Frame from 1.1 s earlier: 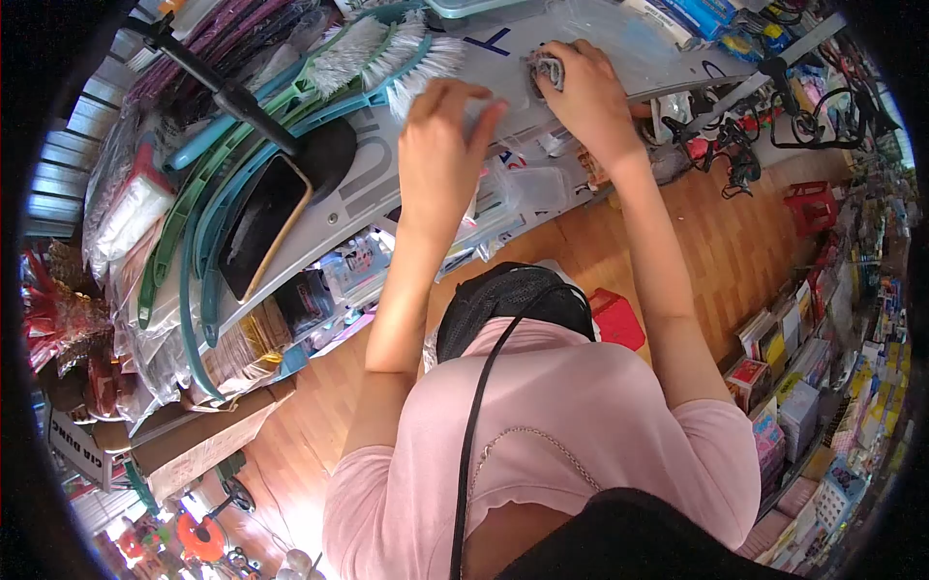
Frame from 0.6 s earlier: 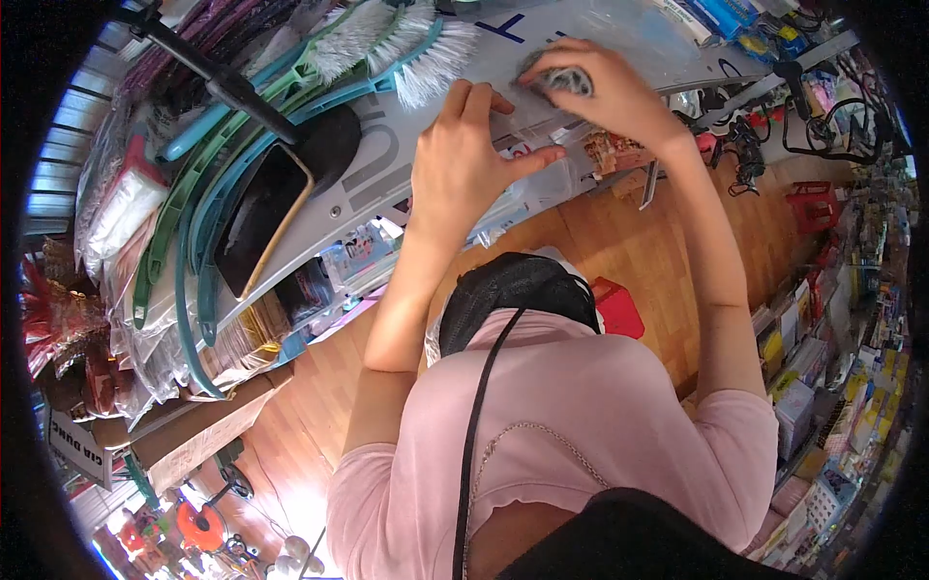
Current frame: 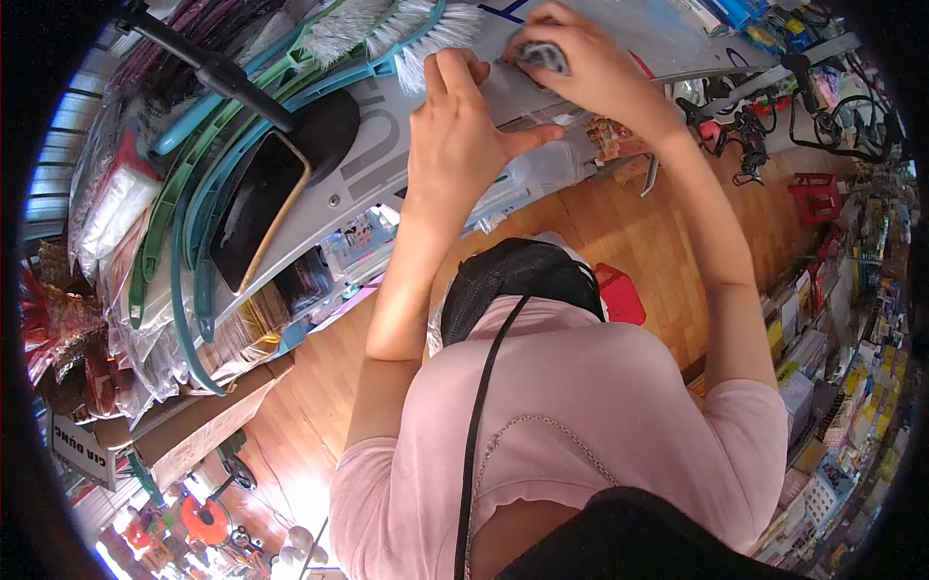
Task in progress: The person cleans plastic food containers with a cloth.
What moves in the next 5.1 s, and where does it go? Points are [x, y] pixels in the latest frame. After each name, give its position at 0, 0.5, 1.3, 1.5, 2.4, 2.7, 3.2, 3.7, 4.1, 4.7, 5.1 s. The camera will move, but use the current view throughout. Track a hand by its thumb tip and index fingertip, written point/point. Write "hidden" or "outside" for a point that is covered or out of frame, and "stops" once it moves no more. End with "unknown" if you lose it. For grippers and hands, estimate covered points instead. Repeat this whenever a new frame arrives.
grey cloth: [541, 57] [575, 106] [525, 81] [567, 31] [533, 54] [564, 31] [541, 79] [627, 67] [623, 63] [539, 25] [613, 77]
clear plastic food container: [515, 96] [509, 98] [507, 102] [525, 93] [524, 96] [524, 89] [509, 105] [533, 81] [541, 75] [513, 75] [540, 88]
left hand: [554, 134]/[474, 72] [547, 133]/[476, 71] [552, 132]/[486, 86] [556, 138]/[487, 85] [554, 129]/[486, 91] [553, 128]/[487, 94] [550, 126]/[476, 77] [556, 130]/[487, 76] [577, 109]/[557, 71] [553, 113]/[548, 79] [556, 120]/[529, 85]
right hand: [530, 66]/[516, 44] [568, 118]/[545, 106] [532, 73]/[520, 47] [563, 40]/[546, 13] [536, 58]/[511, 37] [559, 37]/[551, 14] [525, 95]/[506, 67] [622, 76]/[608, 57] [616, 74]/[608, 52] [539, 32]/[529, 10] [611, 82]/[587, 62]

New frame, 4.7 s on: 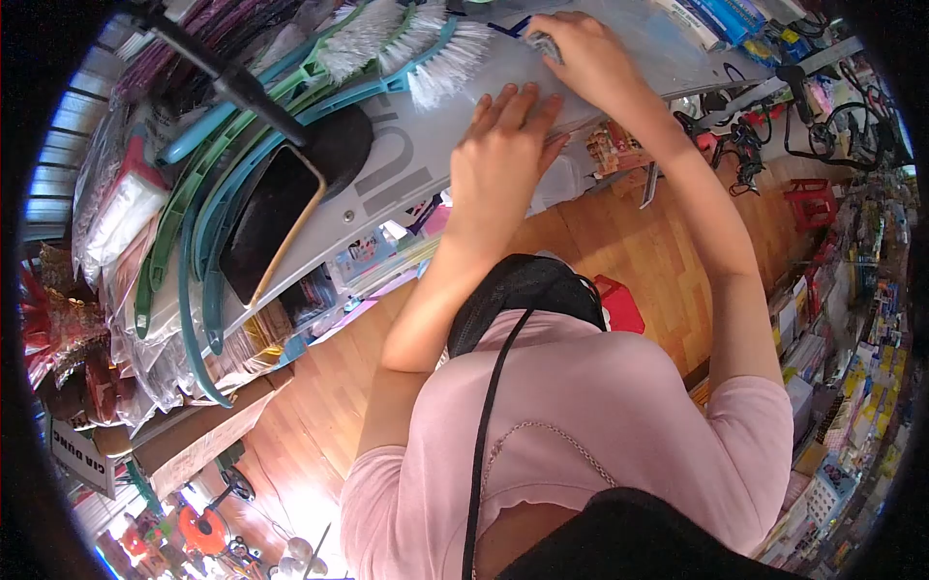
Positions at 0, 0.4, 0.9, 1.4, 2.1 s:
grey cloth: [546, 45] [619, 99] [728, 182] [757, 198] [742, 169]
clear plastic food container: [523, 96] [548, 109] [554, 97] stops
clear plastic food container: [559, 181] [559, 181] [559, 181] [559, 175] [680, 146]
left hand: [561, 133]/[557, 100] [564, 140]/[539, 106] [556, 197]/[551, 195] [552, 193]/[550, 193] [660, 173]/[681, 166]
right hand: [546, 52]/[537, 29] [616, 104]/[594, 84] [720, 183]/[716, 167] [749, 199]/[747, 186] [733, 170]/[729, 157]

